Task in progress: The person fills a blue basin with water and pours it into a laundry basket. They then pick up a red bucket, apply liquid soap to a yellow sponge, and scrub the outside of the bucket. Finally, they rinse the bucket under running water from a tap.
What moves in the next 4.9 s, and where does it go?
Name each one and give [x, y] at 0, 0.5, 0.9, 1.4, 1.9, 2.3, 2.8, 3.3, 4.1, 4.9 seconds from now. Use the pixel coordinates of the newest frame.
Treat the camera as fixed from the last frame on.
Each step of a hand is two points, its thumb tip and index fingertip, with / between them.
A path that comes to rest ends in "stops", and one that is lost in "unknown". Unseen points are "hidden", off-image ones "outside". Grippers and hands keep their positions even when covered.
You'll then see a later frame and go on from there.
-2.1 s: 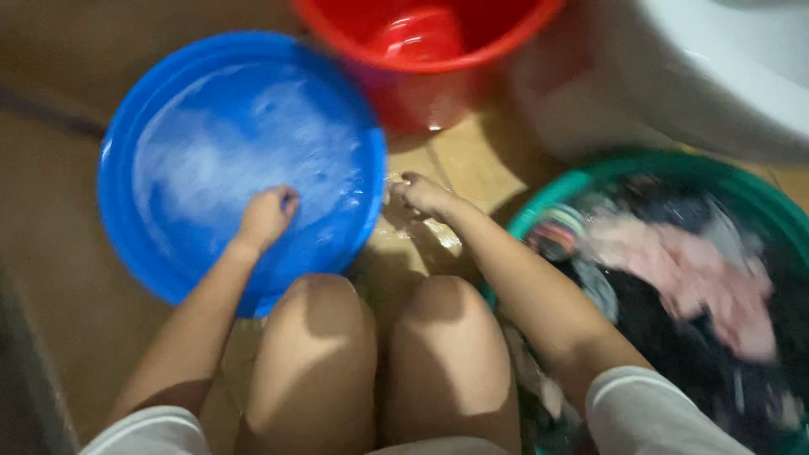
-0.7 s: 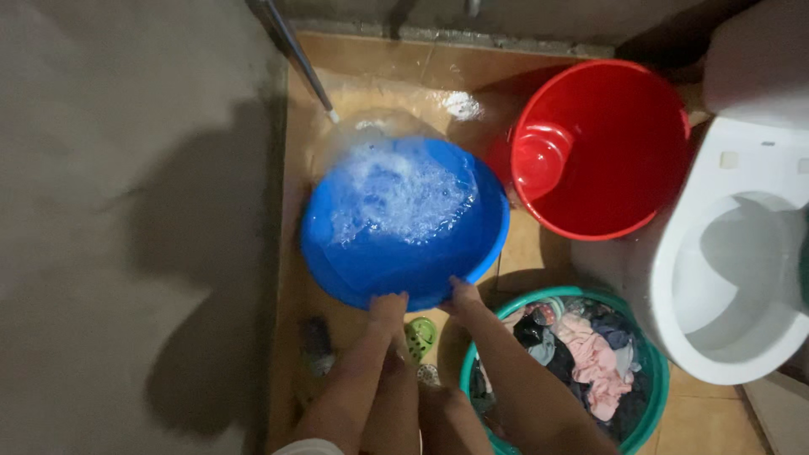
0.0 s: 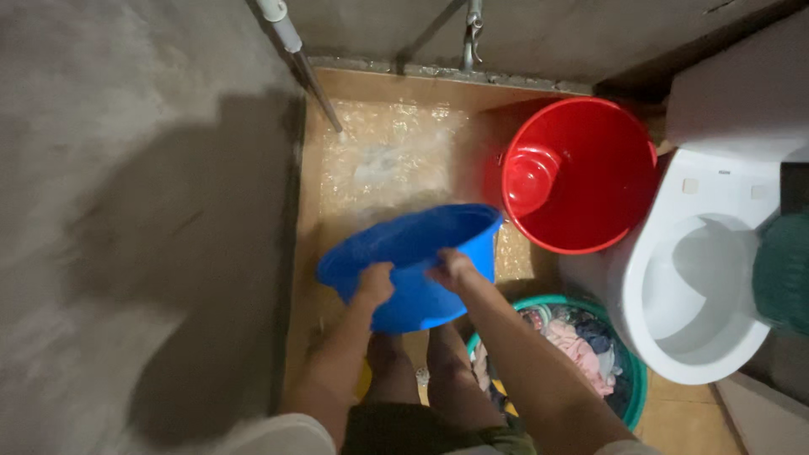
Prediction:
blue plastic basin: [411, 265] [399, 211] [387, 167] [398, 177] [421, 177] [433, 199] [495, 187] [440, 153] [476, 160] [440, 208]
metal tap handle: [474, 44] [474, 44] [460, 13] [479, 19] [479, 19] [479, 19] [479, 19] [479, 19] [479, 19] [494, 8]
left hand: [385, 279]/[392, 271] [347, 200]/[345, 200] [348, 178]/[348, 181] [419, 151]/[411, 150] [412, 161]/[415, 152] [358, 225]/[355, 223] [373, 238]/[363, 240] [334, 202]/[321, 183] [376, 244]/[373, 238] [400, 189]/[392, 201]
right hand: [439, 245]/[430, 253] [454, 93]/[488, 77] [460, 39]/[468, 10] [434, 183]/[457, 137] [469, 166]/[470, 146] [535, 215]/[546, 181] [605, 237]/[620, 227] [531, 241]/[533, 231] [606, 150]/[629, 137] [496, 61]/[528, 0]

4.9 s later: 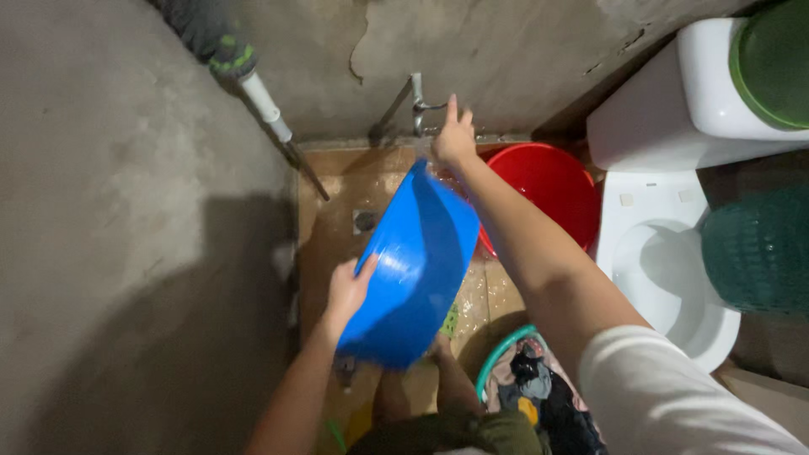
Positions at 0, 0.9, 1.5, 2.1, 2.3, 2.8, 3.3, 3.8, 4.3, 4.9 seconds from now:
blue plastic basin: [411, 268] [441, 279] [531, 289] [643, 289] [674, 275] [679, 273] [660, 281] [673, 286] [711, 274] [711, 274]
green laundry basket: [758, 250] [758, 250] [758, 250] [758, 250] [758, 250] outside outside outside outside [779, 378]
metal tap handle: [430, 106] [447, 97] stops
left hand: [375, 257]/[371, 268] [529, 301]/[494, 293] [748, 369]/[688, 343] outside outside outside [684, 406]/[691, 403] [687, 427]/[721, 402] [665, 359]/[628, 325] [416, 393]/[411, 389]
right hand: [440, 143]/[454, 98] [568, 297]/[550, 292] [710, 377]/[687, 360] outside outside outside outside outside outside [515, 328]/[501, 329]

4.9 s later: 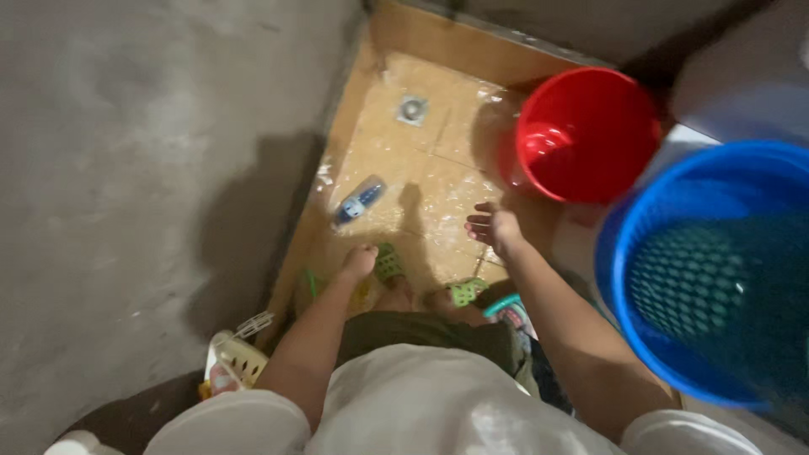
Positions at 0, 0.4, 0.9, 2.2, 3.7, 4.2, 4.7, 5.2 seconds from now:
clear bottle with white cap: [359, 201] [359, 201] [359, 201] [342, 287] [312, 327] [303, 327] [312, 327] [308, 331]
yellow sponge: hidden [328, 309] [328, 309] [328, 309] [328, 309] [334, 304] [348, 295] [351, 292]
left hand: [378, 246]/[375, 246] [354, 261]/[352, 268] [379, 278]/[373, 280] [336, 284]/[327, 290] [313, 327]/[304, 339] [291, 321]/[283, 331] [299, 336]/[296, 347] [290, 335]/[290, 357]
right hand: [489, 208]/[476, 209] [394, 223]/[395, 225] [373, 227]/[366, 217] [359, 290]/[337, 277] [323, 323]/[319, 315] [339, 293]/[338, 293] [354, 286]/[353, 287] [355, 284]/[355, 285]

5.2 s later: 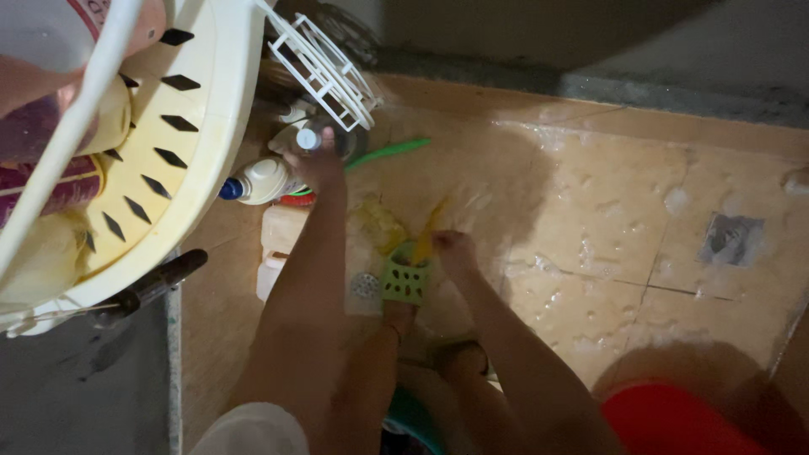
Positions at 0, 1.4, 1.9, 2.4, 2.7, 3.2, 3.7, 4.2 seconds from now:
clear bottle with white cap: [324, 142] [283, 137] stops
yellow sponge: [430, 233] [352, 203] stops
green-handled brush: [373, 155] [276, 173] [257, 163] [239, 154] [228, 148] [241, 172] [254, 196] [374, 297]
white bottle with blue cap: [262, 181] [262, 166] [225, 207] [203, 216] [180, 225] stops
left hand: [329, 133]/[291, 141] [250, 159]/[206, 159] [230, 216]/[196, 206] [244, 220]/[185, 214] [262, 218]/[236, 197] [277, 229]/[265, 206] [285, 259]/[282, 238] [314, 239]/[313, 220]
right hand: [434, 239]/[432, 239] [316, 187]/[305, 166] [219, 145]/[217, 132] [202, 133]/[200, 109] [242, 120]/[233, 90] [189, 110]/[189, 84] [214, 144]/[230, 109] [395, 163]/[409, 146]

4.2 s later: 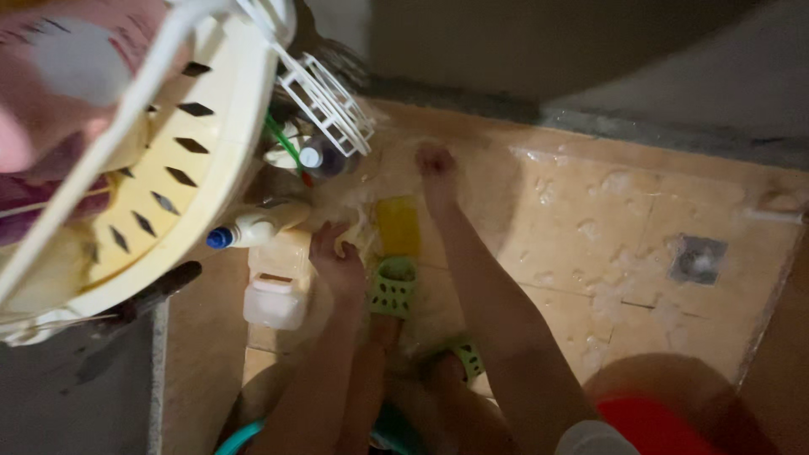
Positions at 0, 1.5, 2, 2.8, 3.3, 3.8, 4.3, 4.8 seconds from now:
red bucket: [657, 427] [657, 427] outside outside outside outside stops
yellow sponge: [397, 226] [490, 313] outside outside outside outside hidden hidden
left hand: [344, 245]/[343, 226] [442, 309]/[443, 305] [608, 416]/[610, 405] outside outside outside unknown
right hand: [420, 163]/[433, 144] [497, 317]/[508, 295] outside outside outside outside unknown

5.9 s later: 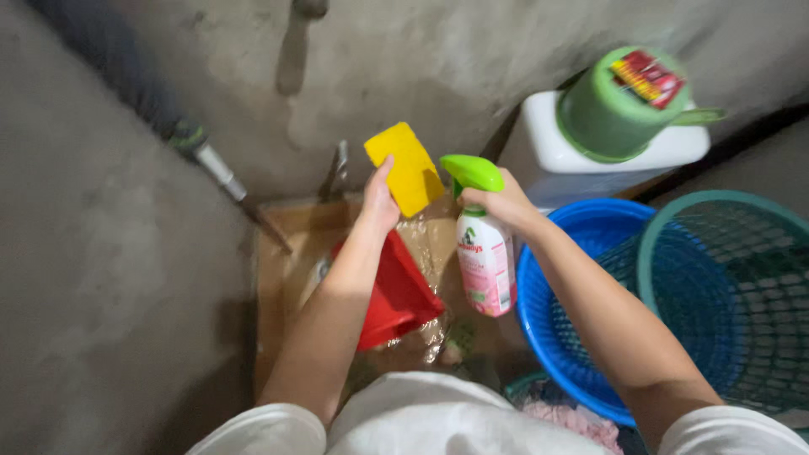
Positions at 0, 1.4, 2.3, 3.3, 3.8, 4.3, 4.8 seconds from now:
metal tap handle: [340, 167] [340, 167] [340, 167] [340, 167] [346, 180] [348, 192] [353, 191]
yellow sponge: [404, 168] [406, 192] [472, 151] [478, 146] [351, 241] [354, 232] [359, 237]
spray bottle with green trigger: [483, 246] [499, 275] [562, 230] [741, 53] hidden hidden hidden
left hand: [389, 159]/[403, 156] [388, 180]/[406, 178] [459, 136]/[474, 133] [465, 132]/[480, 128] [339, 228]/[346, 225] [339, 224]/[349, 220] [346, 232]/[354, 226]
right hand: [464, 198]/[456, 187] [472, 235]/[463, 217] [555, 192]/[555, 167] [726, 60]/[778, 57] [346, 176]/[357, 164] [345, 196]/[338, 176] [341, 206]/[360, 185]

